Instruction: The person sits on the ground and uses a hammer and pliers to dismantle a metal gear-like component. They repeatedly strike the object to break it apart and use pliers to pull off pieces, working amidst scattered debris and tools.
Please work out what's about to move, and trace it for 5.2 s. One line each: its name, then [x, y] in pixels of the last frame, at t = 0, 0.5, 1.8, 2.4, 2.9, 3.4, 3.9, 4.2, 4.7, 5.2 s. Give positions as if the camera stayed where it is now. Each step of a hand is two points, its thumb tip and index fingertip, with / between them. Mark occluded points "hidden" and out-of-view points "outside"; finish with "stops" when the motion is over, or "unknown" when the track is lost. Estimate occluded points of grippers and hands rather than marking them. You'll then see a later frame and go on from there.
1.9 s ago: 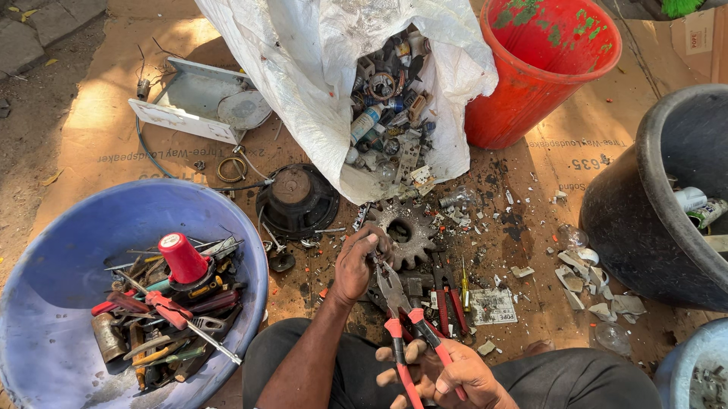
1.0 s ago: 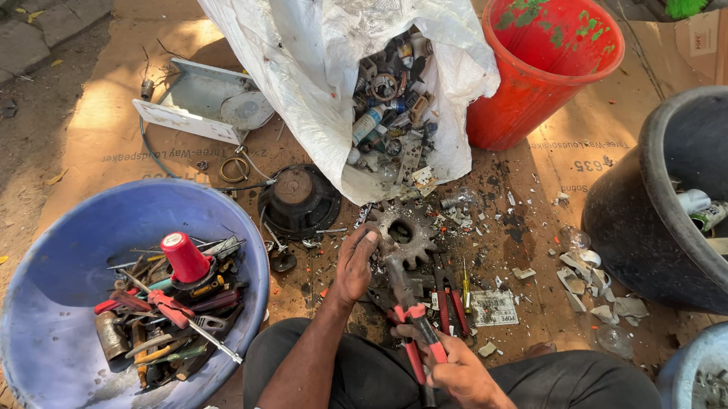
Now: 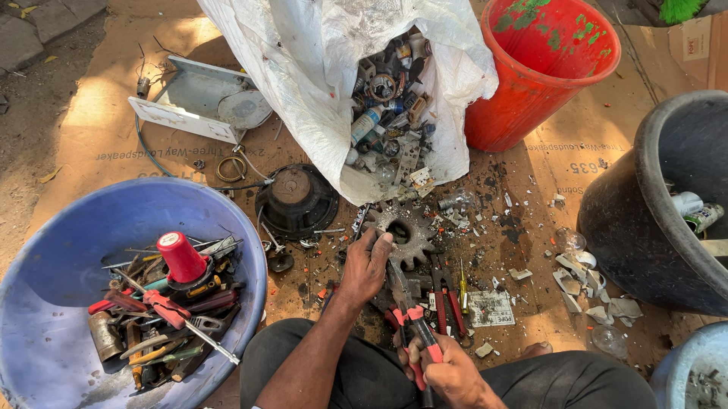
pliers with red and black handles: [412, 315] [419, 307] [425, 294] [409, 306] stops
left hand: [388, 235]/[386, 249] [386, 236]/[383, 254] [386, 236]/[384, 246] [375, 230]/[364, 261] [378, 231]/[365, 254] [381, 230]/[377, 247] [376, 229]/[367, 255] stops
right hand: [429, 373]/[412, 358] [421, 338]/[425, 317] [441, 328]/[435, 317] [441, 347]/[422, 337] [446, 351]/[424, 340] stops

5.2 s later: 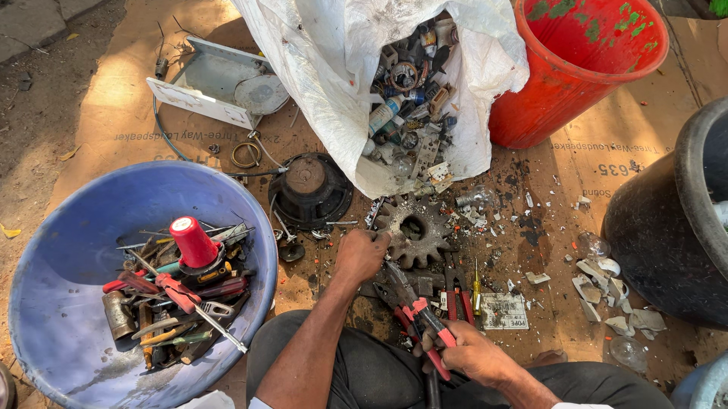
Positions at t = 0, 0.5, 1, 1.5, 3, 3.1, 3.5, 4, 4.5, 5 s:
pliers with red and black handles: [416, 308] [421, 309] [431, 305] [429, 310] [432, 316] [432, 316] [430, 317] [426, 318] [436, 302] [445, 305]
small metal scrap piece: hidden hidden hidden hidden [396, 251] [396, 251] [395, 254] [397, 256] [396, 259] [377, 227]
left hand: [388, 235]/[380, 255] [392, 235]/[389, 246] [386, 249]/[375, 261] [396, 237]/[391, 249] [405, 231]/[402, 251] [405, 231]/[401, 250] [405, 232]/[400, 251] [404, 237]/[402, 259] [398, 234]/[397, 251] [394, 235]/[393, 225]
right hand: [449, 359]/[427, 347] [443, 352]/[428, 334] [456, 334]/[452, 322] [455, 360]/[437, 339] [469, 373]/[439, 348] [468, 373]/[438, 350] [467, 372]/[439, 352] [450, 383]/[440, 368] [461, 341]/[451, 308] [466, 347]/[461, 339]

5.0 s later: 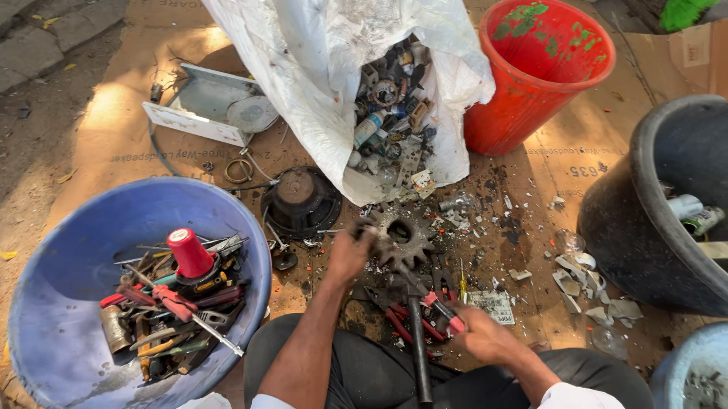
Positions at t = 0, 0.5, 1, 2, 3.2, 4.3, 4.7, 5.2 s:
pliers with red and black handles: [433, 301] [477, 288] [474, 280] stops
metal-handled hammer: [417, 331] [417, 331] [417, 331] [454, 325] [445, 298] [447, 290] stops
left hand: [381, 236]/[380, 228] [391, 252]/[400, 234] [380, 257]/[389, 237] [398, 295]/[393, 289] [396, 225]/[390, 211] [398, 234]/[395, 225] [397, 234]/[389, 231] [397, 235]/[389, 231]
right hand: [454, 338]/[449, 332] [499, 308]/[498, 309] [432, 299]/[452, 287] [438, 319]/[443, 314] [429, 316]/[441, 308] [431, 304]/[433, 304] stops

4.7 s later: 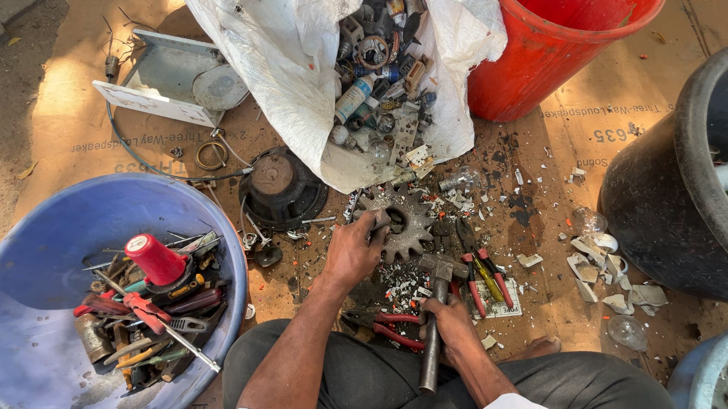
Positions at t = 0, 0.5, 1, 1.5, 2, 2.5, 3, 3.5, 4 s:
metal-handled hammer: [437, 304] [438, 305] [441, 305] [457, 239] [461, 241] [454, 234] [495, 237] [462, 238] [495, 226]
steel chisel bar: [379, 219] [379, 221] [378, 220] [390, 224] stops
left hand: [385, 229]/[375, 226] [385, 230]/[375, 226] [384, 232]/[381, 229] [387, 236]/[388, 226] [383, 237]/[385, 225] [382, 238]/[387, 228] [376, 238]/[379, 233] [376, 246]/[378, 230] [379, 244]/[376, 236]
right hand: [426, 304]/[428, 300] [425, 304]/[429, 301] [433, 297]/[432, 298] [463, 288]/[472, 234] [468, 286]/[488, 226] [461, 278]/[474, 218] [492, 285]/[515, 222] [475, 292]/[492, 233] [497, 281]/[518, 220]

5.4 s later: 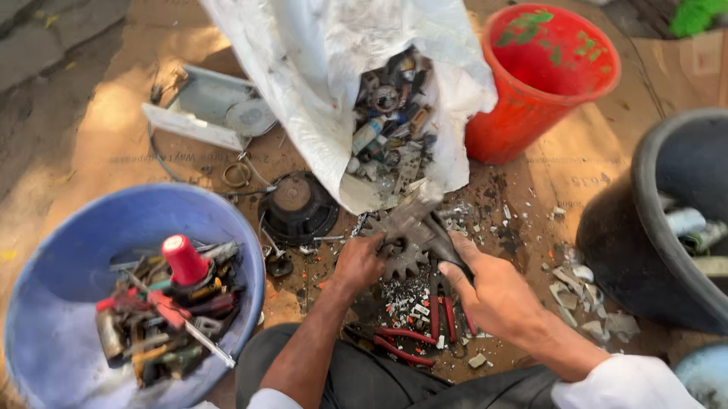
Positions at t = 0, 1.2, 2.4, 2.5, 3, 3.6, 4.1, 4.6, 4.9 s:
metal-handled hammer: [436, 239] [456, 241] [609, 239] [476, 244] [525, 249] [438, 251] [499, 246] [535, 274] [436, 267]
right hand: [447, 266]/[449, 228] [463, 288]/[476, 245] [464, 289]/[467, 257] [443, 284]/[448, 246] [444, 288]/[454, 240] [436, 283]/[448, 240] [477, 279]/[477, 259] [488, 296]/[500, 249] [451, 302]/[459, 259]

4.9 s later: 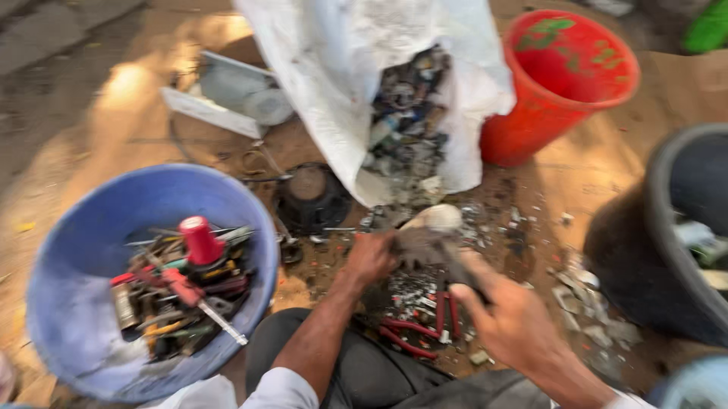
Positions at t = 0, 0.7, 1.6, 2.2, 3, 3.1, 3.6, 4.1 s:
metal-handled hammer: [450, 259] [484, 243] [428, 340] stops
steel chisel bar: [400, 237] [399, 238] [386, 252] [402, 273] [395, 265] [394, 272] [408, 282] [382, 265]
left hand: [390, 253]/[391, 244] [392, 257]/[397, 245] [381, 241]/[380, 240] [400, 259]/[398, 252] [390, 239]/[395, 239] [379, 231]/[392, 241] [397, 240]/[405, 258] [384, 260]/[373, 266]
right hand: [464, 294]/[473, 253] [486, 285]/[497, 248] [424, 300]/[430, 279] [416, 296]/[417, 280] [415, 306]/[411, 294] [411, 305]/[408, 292] [409, 315]/[408, 318] [432, 298]/[429, 274]

